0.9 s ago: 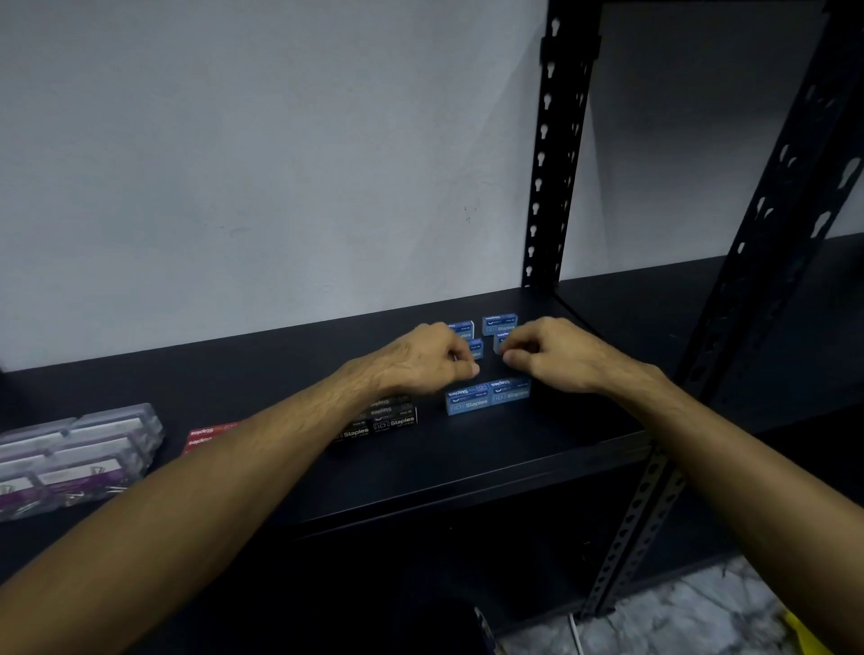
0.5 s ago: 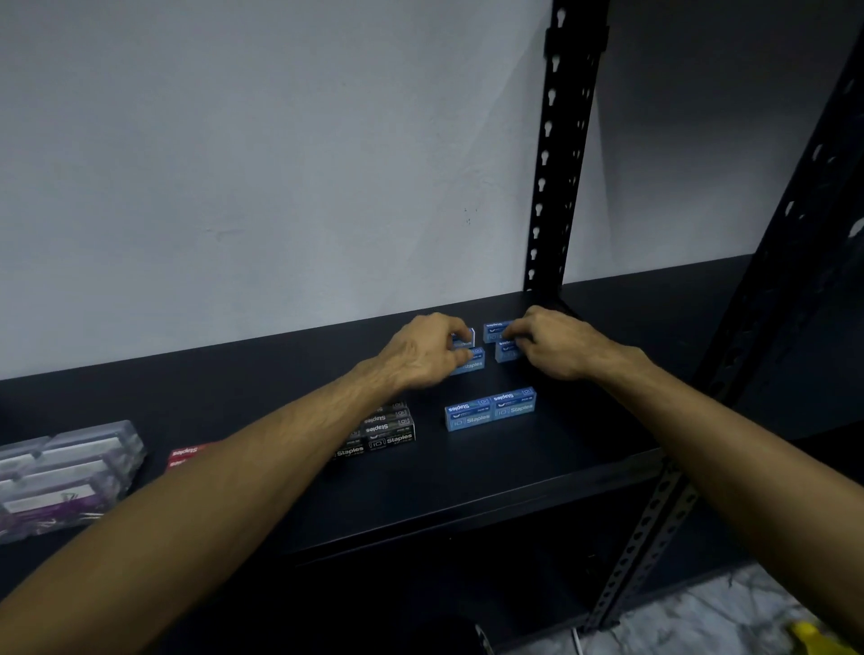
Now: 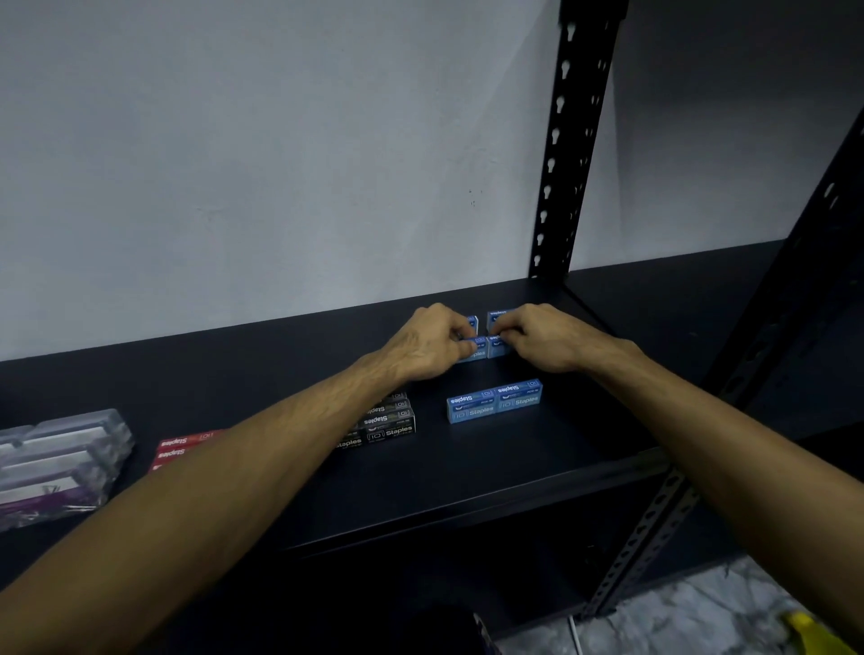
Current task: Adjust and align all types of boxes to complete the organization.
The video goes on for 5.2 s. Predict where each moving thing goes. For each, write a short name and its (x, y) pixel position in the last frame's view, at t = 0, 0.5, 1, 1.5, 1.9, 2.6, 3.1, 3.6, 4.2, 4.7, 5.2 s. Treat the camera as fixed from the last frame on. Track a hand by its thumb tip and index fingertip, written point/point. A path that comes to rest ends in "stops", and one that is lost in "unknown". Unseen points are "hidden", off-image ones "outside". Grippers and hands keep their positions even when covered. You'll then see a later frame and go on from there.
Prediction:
small blue staples box: (471, 350) (469, 359) (466, 379) (467, 390) stops
small blue staples box: (501, 346) (499, 355) (504, 372) (511, 381) stops
small blue staples box: (467, 325) (467, 325) (467, 325) (467, 325) (467, 325) (467, 325) (465, 328) (462, 333) (457, 368) (461, 382) (465, 384)
small blue staples box: (499, 320) (499, 320) (499, 320) (499, 320) (499, 320) (499, 320) (494, 325) (488, 329) (495, 359) (501, 376) (504, 378)
left hand: (476, 344)/(475, 343) (472, 346)/(471, 354) (473, 364)/(475, 375) (478, 375)/(478, 386) (479, 378)/(478, 391) (466, 315)/(460, 298) (459, 321)/(464, 320) (460, 318)/(467, 324) (460, 348)/(464, 360) (468, 370)/(471, 382) (467, 372)/(472, 384)
right hand: (504, 329)/(491, 342) (499, 340)/(482, 348) (503, 355)/(484, 367) (510, 364)/(492, 380) (511, 368)/(494, 386) (513, 297)/(496, 285) (511, 313)/(489, 320) (500, 313)/(478, 323) (498, 343)/(477, 354) (503, 361)/(482, 374) (506, 364)/(486, 378)

